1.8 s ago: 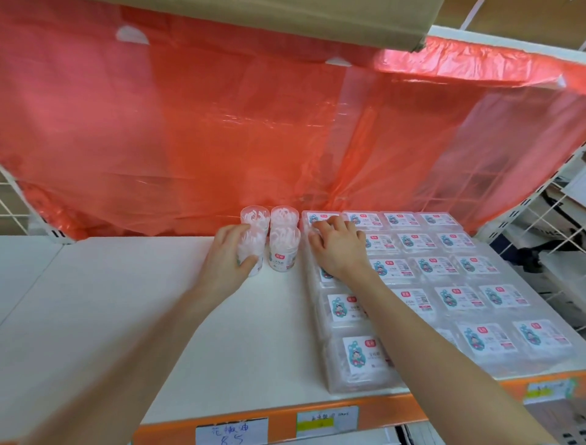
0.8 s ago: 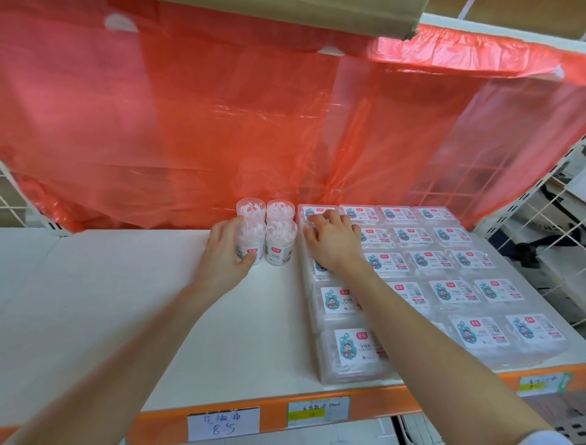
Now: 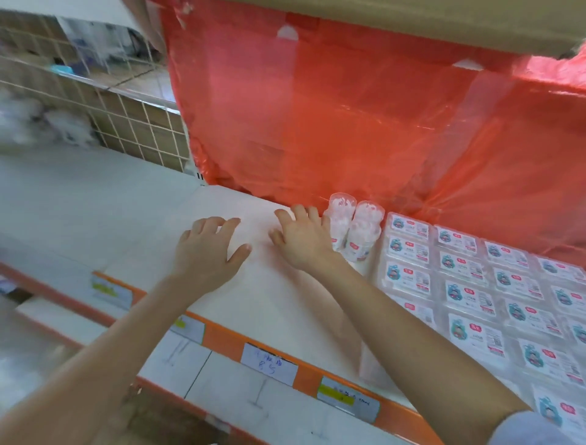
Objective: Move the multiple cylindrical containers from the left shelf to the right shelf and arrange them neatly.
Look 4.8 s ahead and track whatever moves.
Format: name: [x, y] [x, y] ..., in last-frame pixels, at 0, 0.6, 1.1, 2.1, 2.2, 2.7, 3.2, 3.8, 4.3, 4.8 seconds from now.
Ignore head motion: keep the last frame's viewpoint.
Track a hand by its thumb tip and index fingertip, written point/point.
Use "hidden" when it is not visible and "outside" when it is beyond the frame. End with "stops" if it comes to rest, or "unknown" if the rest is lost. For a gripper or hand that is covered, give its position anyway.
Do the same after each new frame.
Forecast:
clear cylindrical floss-pick container: hidden [85, 129] [85, 129] [85, 129] [85, 129] [85, 129] [79, 134] [7, 129] outside outside
left hand: [247, 240]/[235, 216] [34, 267]/[33, 241] outside outside outside outside/[6, 131] outside/[11, 129] [9, 140]/[21, 122] outside outside
right hand: [272, 226]/[278, 211] [73, 244]/[91, 227] outside [21, 162]/[40, 156] [32, 157]/[51, 151] [62, 126]/[77, 108] [70, 133]/[82, 120] [6, 122]/[12, 114] [57, 116]/[74, 112] [61, 115]/[78, 111]

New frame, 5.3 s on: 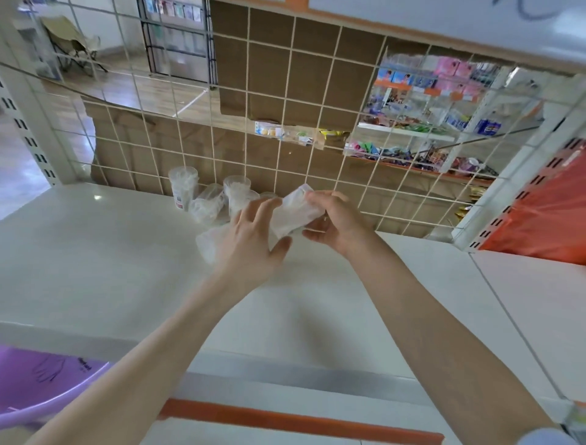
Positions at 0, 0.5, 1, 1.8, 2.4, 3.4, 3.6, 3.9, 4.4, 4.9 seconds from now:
clear cylindrical floss-pick container: [242, 259] [239, 267] [239, 267] [246, 261] [247, 242] [282, 272] [351, 293] [516, 365] outside outside
clear cylindrical floss-pick container: [295, 212] [269, 194] [282, 210] [304, 259] hidden [341, 264] [418, 296] [577, 372] outside outside
left hand: [287, 236]/[278, 199] [242, 201]/[253, 204] [233, 209]/[246, 215] [258, 240]/[253, 214] [262, 241]/[256, 204] [296, 281]/[271, 244] [365, 300]/[338, 257] [525, 380]/[488, 316] outside outside
right hand: [301, 195]/[309, 196] [283, 202]/[285, 179] [284, 201]/[290, 182] [287, 246]/[289, 212] [251, 256]/[253, 220] [332, 267]/[340, 236] [412, 298]/[417, 262] [580, 382]/[584, 338] outside outside

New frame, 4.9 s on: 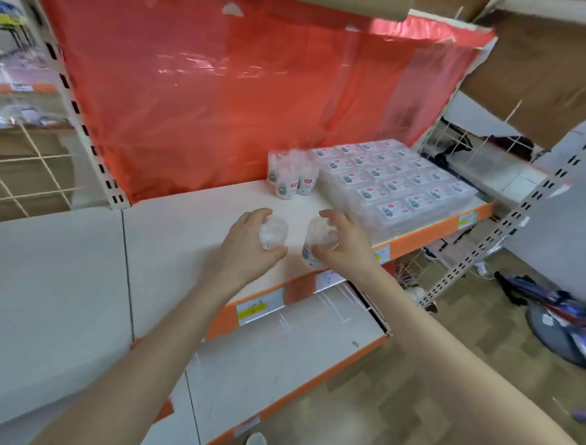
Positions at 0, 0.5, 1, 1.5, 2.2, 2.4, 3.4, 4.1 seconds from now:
clear cylindrical floss-pick container: [273, 233] [287, 206] [291, 198] [286, 200] [279, 203] [279, 203] [287, 209] [297, 195]
clear cylindrical floss-pick container: [319, 242] [317, 210] [312, 206] [323, 201] [322, 196] [320, 193] stops
left hand: [282, 247]/[270, 209] [296, 218]/[284, 188] [304, 203]/[287, 174] [322, 183]/[316, 172] [326, 193]/[318, 173] [324, 190]/[317, 172] [297, 199]/[280, 173] [302, 198]/[291, 173]
right hand: [315, 246]/[318, 212] [313, 211]/[315, 182] [313, 205]/[309, 182] [338, 168]/[335, 161] [338, 169]/[333, 167] [338, 169]/[332, 168] [327, 167]/[323, 157] [328, 174]/[325, 169]

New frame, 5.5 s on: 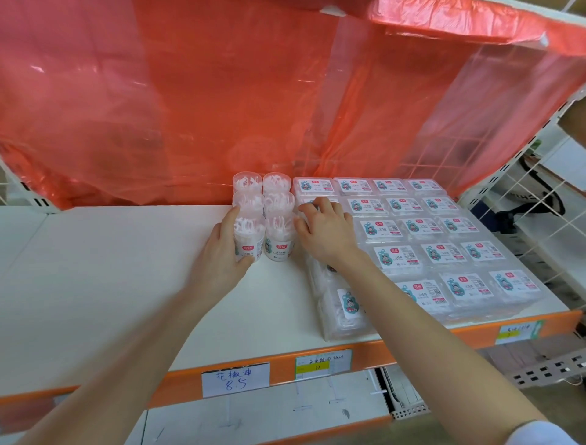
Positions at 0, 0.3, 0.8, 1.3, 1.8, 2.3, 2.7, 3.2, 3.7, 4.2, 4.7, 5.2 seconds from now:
left hand: [253, 255]/[234, 206] [254, 253]/[235, 205] [257, 257]/[233, 205] [238, 260]/[206, 218] [111, 324]/[77, 285] outside outside outside outside outside outside outside
right hand: [300, 216]/[303, 209] [299, 216]/[302, 208] [300, 216]/[301, 207] [270, 226]/[271, 206] [143, 304]/[149, 272] outside outside outside outside outside outside outside

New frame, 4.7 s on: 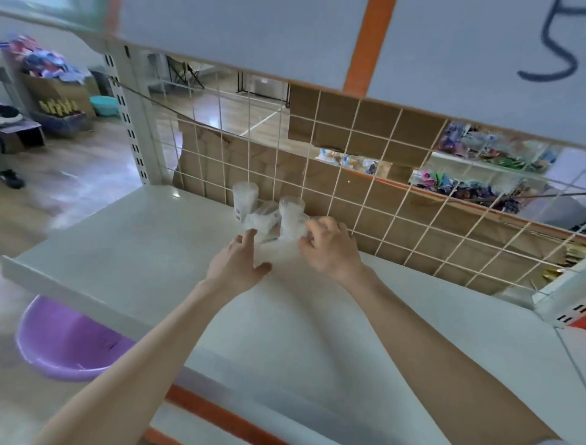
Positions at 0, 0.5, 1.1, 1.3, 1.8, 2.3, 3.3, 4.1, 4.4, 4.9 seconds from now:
clear cylindrical floss-pick container: [264, 250] [250, 255] [251, 267] [253, 267] [244, 275] [238, 288] [248, 270] [254, 257] [255, 266] [263, 282]
clear cylindrical floss-pick container: [293, 226] [289, 232] [306, 248] [310, 262] [300, 260] [299, 229] [319, 273] [315, 275] [315, 275] [318, 282]
left hand: [269, 261]/[252, 228] [236, 263]/[255, 230] [262, 259]/[260, 255] [261, 268]/[272, 244] [263, 271]/[263, 229] [289, 227]/[295, 223] [265, 283]/[247, 236] [254, 260]/[259, 223] [273, 267]/[264, 230] [277, 295]/[270, 250]
right hand: [301, 236]/[306, 225] [279, 229]/[291, 212] [303, 245]/[308, 223] [308, 266]/[308, 236] [307, 254]/[310, 229] [310, 250]/[325, 195] [318, 279]/[317, 241] [250, 285]/[265, 245] [253, 292]/[264, 259] [313, 290]/[331, 255]

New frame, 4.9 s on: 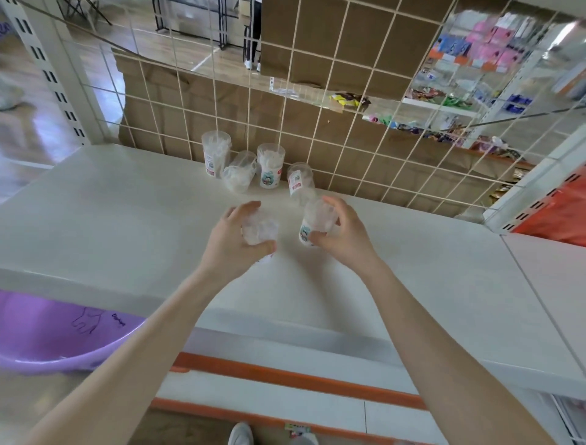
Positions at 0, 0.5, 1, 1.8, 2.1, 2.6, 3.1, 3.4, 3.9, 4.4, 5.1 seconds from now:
clear cylindrical floss-pick container: [260, 232] [313, 251] [553, 397] outside outside outside outside outside outside outside outside
clear cylindrical floss-pick container: [317, 223] [378, 249] outside outside outside outside outside outside outside outside outside
left hand: [275, 243]/[259, 200] [325, 264]/[309, 221] [549, 405]/[526, 337] outside outside outside outside outside outside outside outside
right hand: [309, 233]/[320, 197] [360, 250]/[379, 212] [585, 389]/outside outside outside outside outside outside outside outside outside

